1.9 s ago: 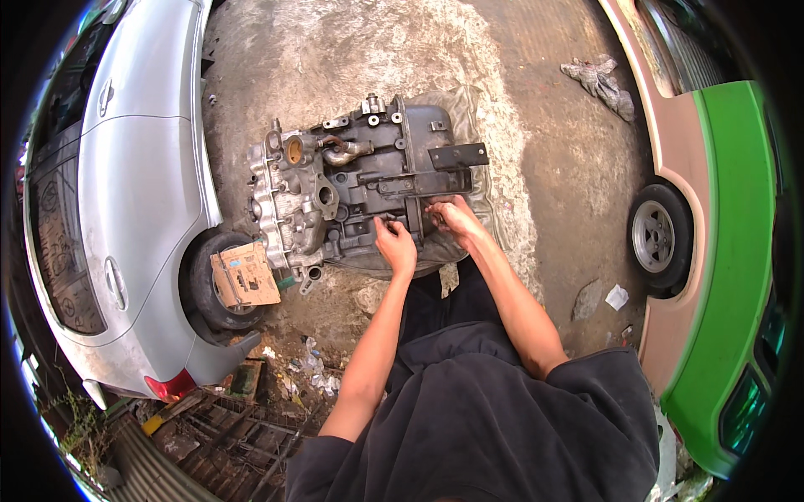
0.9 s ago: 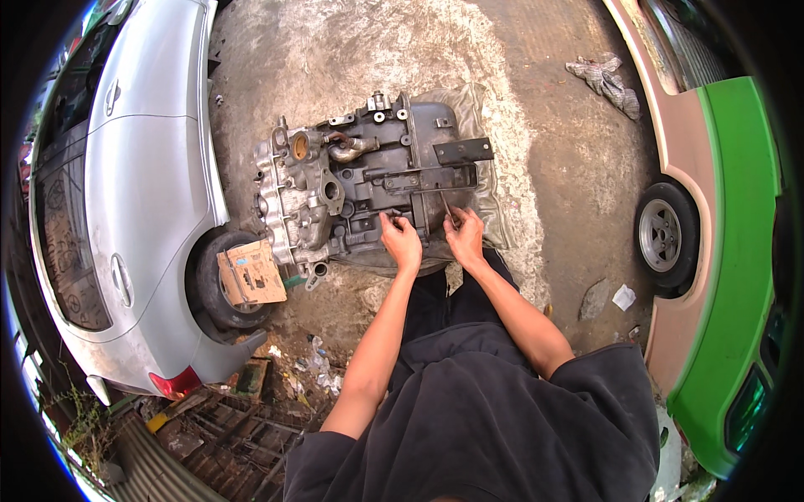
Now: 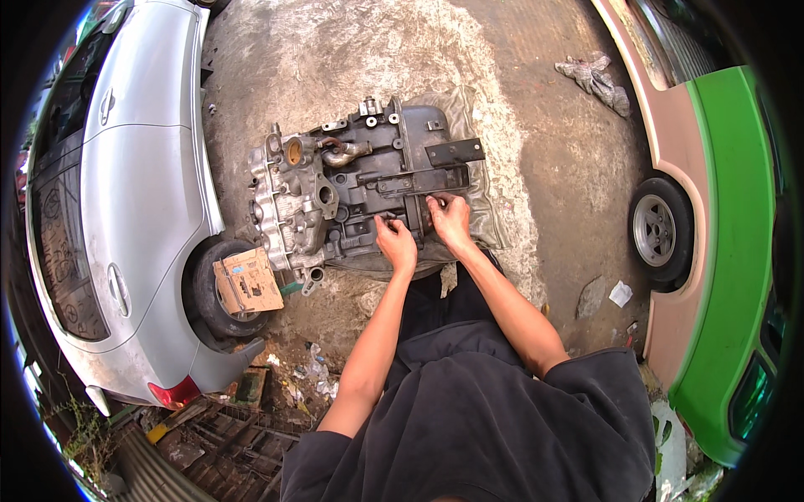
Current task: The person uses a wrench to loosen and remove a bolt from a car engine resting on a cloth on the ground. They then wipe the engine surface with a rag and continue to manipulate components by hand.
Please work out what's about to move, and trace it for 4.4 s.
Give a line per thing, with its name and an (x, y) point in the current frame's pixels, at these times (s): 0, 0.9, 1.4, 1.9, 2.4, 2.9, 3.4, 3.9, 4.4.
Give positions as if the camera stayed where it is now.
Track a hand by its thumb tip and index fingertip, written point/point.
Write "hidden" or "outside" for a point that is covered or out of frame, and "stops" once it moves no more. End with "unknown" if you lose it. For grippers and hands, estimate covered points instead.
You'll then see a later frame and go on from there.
metal combination wrench: (440, 202) (437, 210) (431, 218) (458, 239) (458, 221) (460, 200) (412, 241) (415, 234) (416, 228)
left hand: (393, 218)/(389, 219) (393, 214)/(385, 207) (418, 216)/(420, 216) (430, 247)/(434, 240) (458, 225)/(449, 216) (456, 224)/(459, 205) (478, 232)/(464, 217) (468, 199)/(457, 194) (464, 202)/(455, 197)
right hand: (430, 197)/(431, 199) (440, 219)/(440, 213) (443, 225)/(441, 220) (452, 218)/(445, 218) (413, 193)/(401, 202) (441, 184)/(433, 214) (417, 220)/(408, 243) (418, 218)/(413, 243) (414, 215)/(411, 226)

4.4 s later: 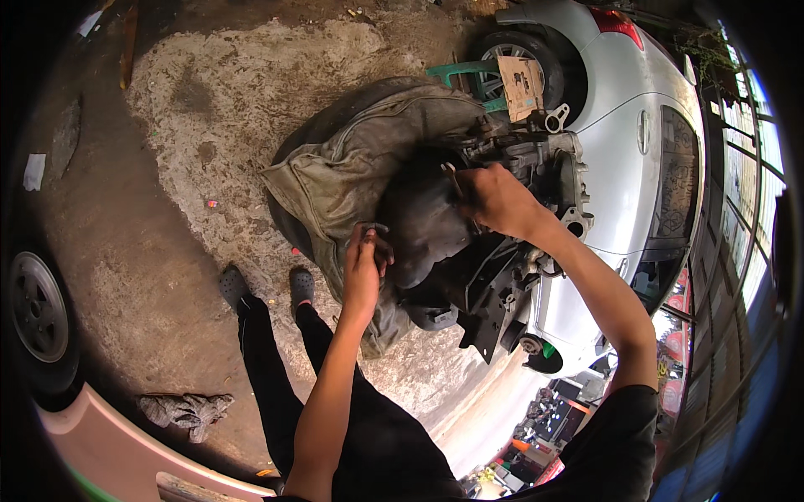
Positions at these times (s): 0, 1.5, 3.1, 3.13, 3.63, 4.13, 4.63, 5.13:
metal combination wrench: (455, 183) (474, 187) hidden hidden hidden (498, 207) (448, 181) (442, 163)
left hand: (370, 229)/(384, 232) (356, 242)/(369, 244) (404, 242)/(398, 227) (405, 244)/(398, 225) (431, 252)/(434, 212) (431, 253)/(433, 214) (429, 251)/(428, 212) (426, 249)/(425, 211)
right hand: (467, 205)/(463, 186) (483, 212)/(484, 191) (495, 248)/(501, 233) (495, 247)/(502, 232) (497, 244)/(500, 231) (487, 221)/(490, 195) (455, 195)/(455, 178) (456, 186)/(456, 153)

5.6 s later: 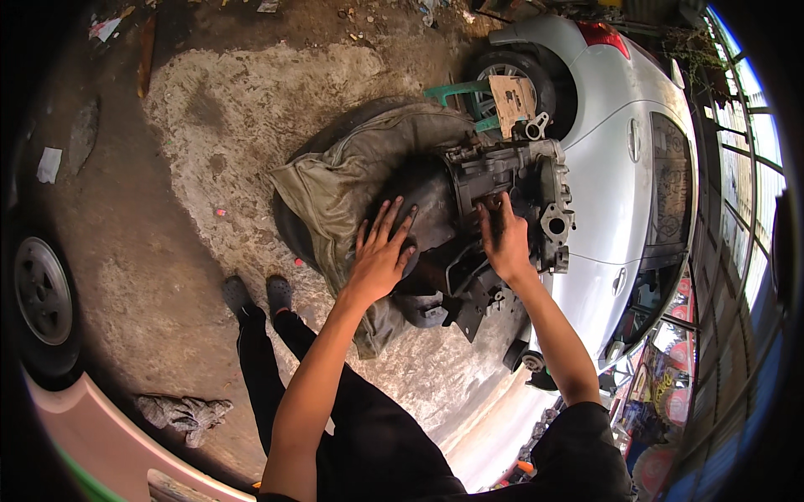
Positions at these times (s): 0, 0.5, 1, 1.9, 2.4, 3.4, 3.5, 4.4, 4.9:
metal combination wrench: (490, 203) (468, 195) (447, 188) (431, 178) (454, 163) hidden hidden (432, 180) (435, 191)
right hand: (478, 213)/(491, 195) (478, 233)/(487, 219) (452, 201)/(453, 188) (435, 190)/(435, 177) (444, 181)/(455, 166) (483, 231)/(492, 223) (480, 226)/(491, 217) (439, 195)/(437, 177) (412, 174)/(419, 165)

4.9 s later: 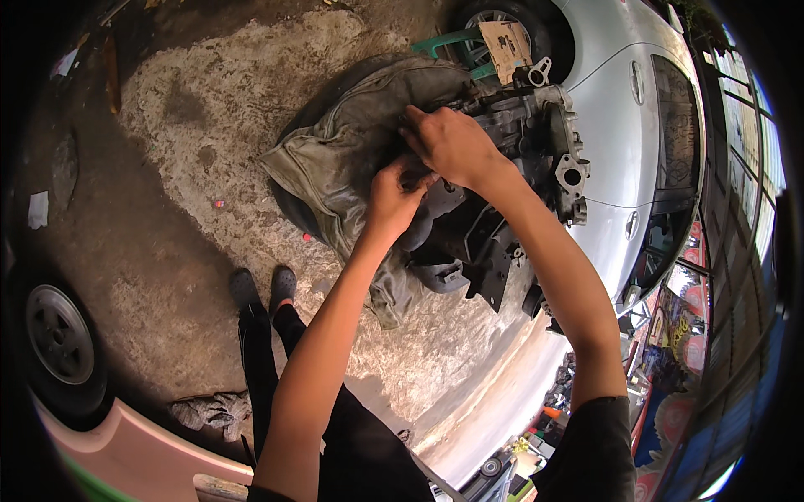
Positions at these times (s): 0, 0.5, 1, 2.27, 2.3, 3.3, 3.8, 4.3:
metal combination wrench: (440, 150) (445, 162) (457, 184) (471, 195) (471, 197) (440, 162) (442, 181) (479, 190)
left hand: (432, 175)/(428, 169) (452, 179)/(451, 170) (457, 190)/(465, 184) (463, 199)/(477, 186) (462, 199)/(477, 187) (441, 156)/(438, 159) (446, 176)/(443, 168) (478, 195)/(480, 173)
right hand: (413, 136)/(420, 125) (527, 170)/(530, 159) (516, 184)/(497, 167) (513, 188)/(497, 174) stops

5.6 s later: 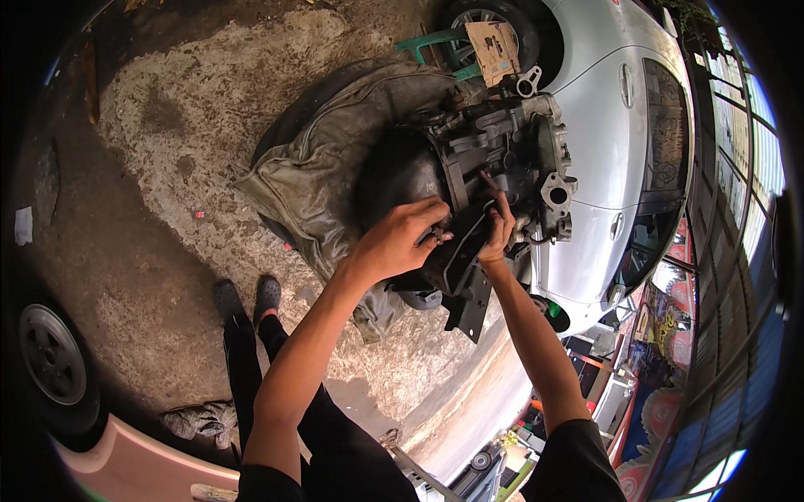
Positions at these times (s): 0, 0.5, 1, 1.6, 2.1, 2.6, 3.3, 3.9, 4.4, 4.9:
metal combination wrench: (438, 235) (464, 227) (415, 187) (449, 185) (468, 206) (409, 209) (373, 202) (391, 203) (388, 208) (388, 191)
left hand: (442, 235)/(446, 213) (454, 226)/(466, 210) (407, 168)/(401, 173) (453, 199)/(449, 189) (487, 211)/(488, 194) (458, 192)/(464, 169) (482, 157)/(469, 163) (419, 167)/(422, 173) (406, 158)/(421, 177) (411, 151)/(426, 172)
right hand: (497, 210)/(485, 192) (495, 212)/(485, 188) (493, 211)/(485, 191) (459, 224)/(479, 192) (460, 208)/(441, 204) (420, 204)/(409, 192) (391, 208)/(393, 204) (398, 215)/(401, 214) (398, 217)/(397, 217) (395, 192)/(392, 197)

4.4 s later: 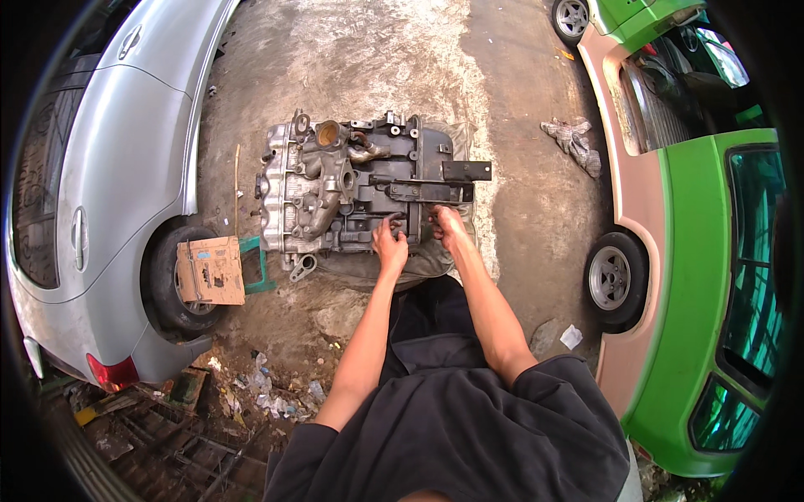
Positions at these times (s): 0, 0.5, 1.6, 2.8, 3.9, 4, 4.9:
metal combination wrench: (435, 218) (423, 223) (422, 223) (440, 209) (422, 227) stops
right hand: (432, 209)/(431, 209) (421, 220)/(420, 216) (423, 230)/(430, 226) (432, 205)/(435, 207) (424, 227)/(423, 221) (422, 231)/(422, 224) (417, 234)/(422, 233)

